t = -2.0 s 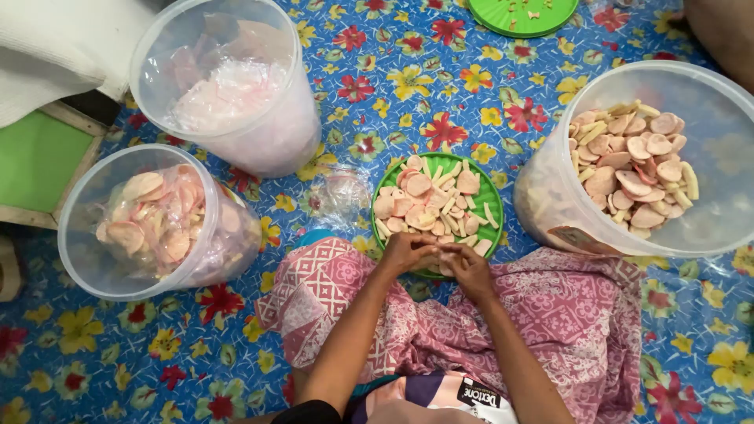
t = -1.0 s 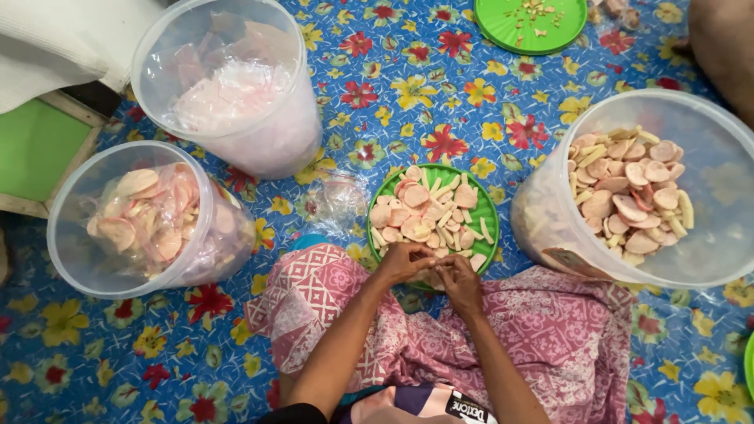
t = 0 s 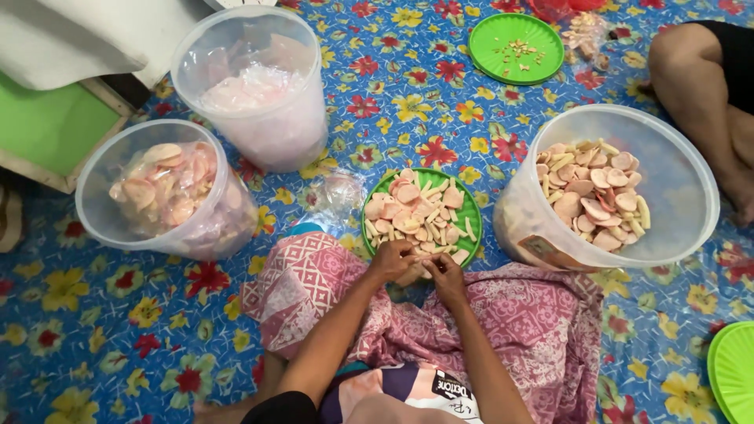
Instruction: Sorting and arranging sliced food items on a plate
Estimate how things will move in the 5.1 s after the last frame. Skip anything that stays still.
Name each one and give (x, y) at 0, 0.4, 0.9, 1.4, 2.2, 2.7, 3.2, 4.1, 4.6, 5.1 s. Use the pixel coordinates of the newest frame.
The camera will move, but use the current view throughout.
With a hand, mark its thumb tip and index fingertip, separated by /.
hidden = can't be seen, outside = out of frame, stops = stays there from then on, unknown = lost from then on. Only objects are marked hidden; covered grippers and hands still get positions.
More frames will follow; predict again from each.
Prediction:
small clear plastic bag of sausage slices and fries: (413, 271) (412, 273) (329, 201) (166, 197) stops
small clear plastic bag: hidden hidden hidden hidden (330, 202) (332, 196) (429, 248) (426, 258) (420, 264) (427, 263)
left hand: (416, 261)/(413, 260) (411, 260)/(407, 263) (311, 206)/(311, 208) (216, 201)/(216, 202) (337, 221)/(332, 215) (320, 198)/(316, 195) (421, 265)/(419, 261) (405, 246)/(401, 233) (398, 243)/(397, 238) (383, 228)/(381, 219)
right hand: (423, 262)/(426, 261) (423, 260)/(427, 264) (439, 258)/(437, 259) (434, 259)/(434, 259) (434, 259)/(434, 258) (434, 259)/(433, 259) (426, 265)/(431, 261) (432, 264)/(436, 259) (434, 256)/(434, 258) (443, 255)/(445, 254)

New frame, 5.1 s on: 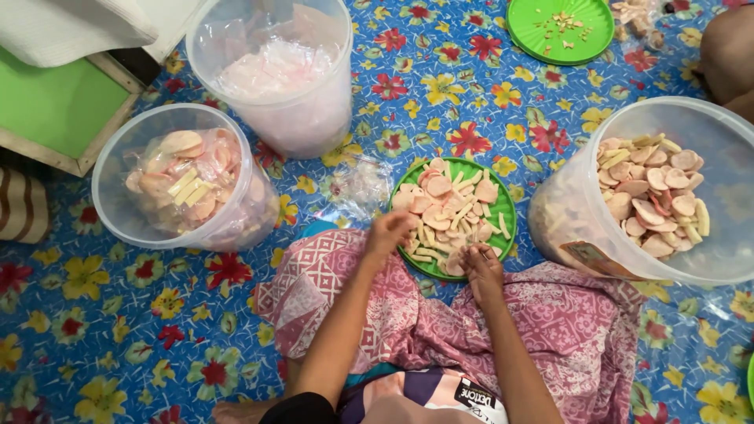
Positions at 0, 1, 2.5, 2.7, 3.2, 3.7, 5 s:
left hand: (413, 220)/(409, 211) (431, 246)/(427, 227) (449, 260)/(442, 258) (445, 254)/(443, 250) (426, 238)/(434, 232) (444, 259)/(445, 238) (422, 233)/(420, 226)
right hand: (473, 248)/(475, 247) (464, 250)/(465, 248) (458, 260)/(449, 257) (454, 260)/(451, 252) (450, 258)/(453, 249) (447, 261)/(444, 253) (483, 246)/(487, 229)

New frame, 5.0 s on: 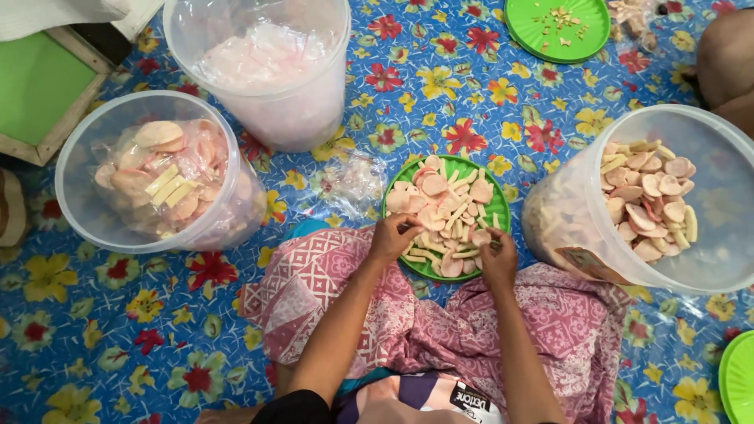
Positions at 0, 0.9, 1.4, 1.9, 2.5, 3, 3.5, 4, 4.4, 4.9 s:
small clear plastic bag: (450, 264) (448, 255) (452, 261) (452, 261) (449, 254) (451, 252) (450, 253) (447, 252) (444, 251) (443, 246)
left hand: (423, 233)/(421, 225) (440, 256)/(441, 243) (433, 240)/(433, 226) (430, 234)/(431, 221) (437, 247)/(438, 233) (437, 243)/(437, 228) (438, 249)/(441, 230) (439, 251)/(443, 230) (441, 252)/(449, 232) (442, 249)/(441, 213)
right hand: (482, 245)/(488, 228) (449, 261)/(457, 249) (456, 245)/(455, 239) (457, 235)/(458, 227) (464, 249)/(466, 243) (463, 250)/(465, 245) (462, 250)/(463, 245) (459, 250)/(460, 245) (449, 251)/(452, 245) (441, 256)/(452, 236)

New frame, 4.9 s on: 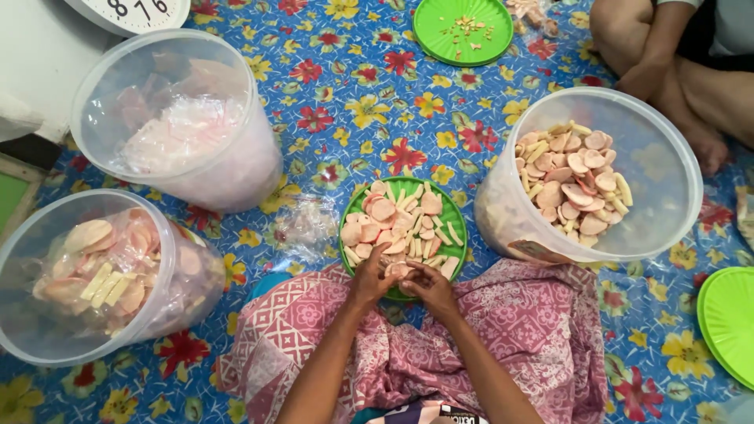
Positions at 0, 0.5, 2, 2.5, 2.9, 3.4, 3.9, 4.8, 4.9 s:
left hand: (400, 279)/(390, 244) (389, 272)/(380, 245) (399, 280)/(395, 259) (397, 278)/(394, 262) (399, 283)/(397, 267) (370, 260)/(364, 250) (371, 258)/(368, 248) stops
right hand: (401, 286)/(407, 263) (409, 278)/(408, 268) (409, 281)/(411, 277) (409, 282)/(412, 270) (414, 281)/(415, 276) (414, 276)/(416, 269) (399, 259)/(404, 252) (411, 272)/(414, 264) (415, 270)/(417, 264)

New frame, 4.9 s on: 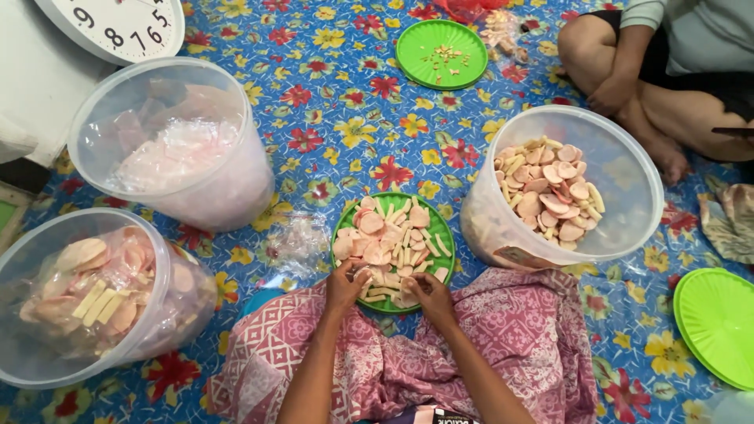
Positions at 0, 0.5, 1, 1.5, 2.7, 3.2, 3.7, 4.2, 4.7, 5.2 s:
small clear plastic bag: (404, 292) (405, 292) (400, 289) (399, 290) (399, 297) (399, 297) (397, 295) (392, 303) (395, 307) (396, 310)
left hand: (370, 274)/(366, 263) (369, 272)/(366, 262) (384, 282)/(381, 272) (388, 287)/(386, 273) (393, 304)/(391, 286) (397, 305)/(394, 287) (392, 293)/(392, 283) (393, 288)/(392, 282) (394, 297)/(394, 293) (395, 298)/(394, 297)
right hand: (409, 283)/(411, 277) (412, 283)/(412, 278) (412, 282)/(413, 275) (406, 282)/(410, 274) (401, 297)/(407, 285) (406, 293)/(408, 286) (403, 293)/(408, 282) (401, 294)/(403, 286) (400, 300)/(400, 294) (400, 300)/(401, 299)

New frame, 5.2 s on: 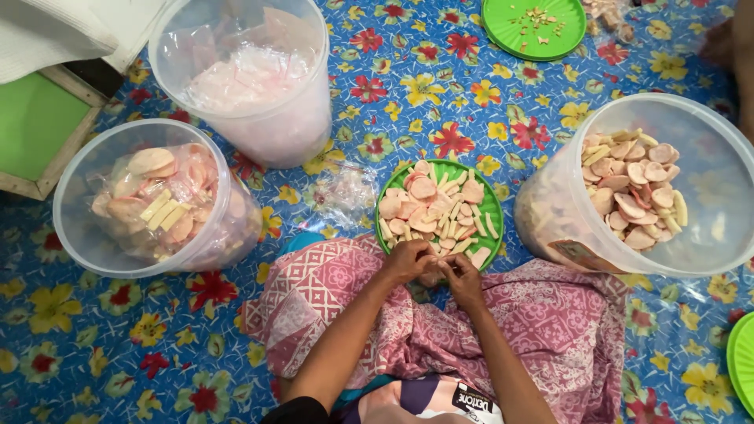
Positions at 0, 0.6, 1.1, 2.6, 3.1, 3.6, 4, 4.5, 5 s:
small clear plastic bag: (432, 272) (433, 271) (356, 208) (165, 194) stops
left hand: (434, 261)/(433, 259) (432, 257)/(426, 257) (341, 198)/(341, 200) (381, 204)/(386, 197) (387, 220)/(388, 210) (384, 217)/(385, 207) (361, 218)/(343, 197) (368, 207)/(347, 181) (344, 187)/(345, 186)
right hand: (439, 263)/(440, 262) (444, 258)/(444, 263) (454, 255)/(451, 262) unknown

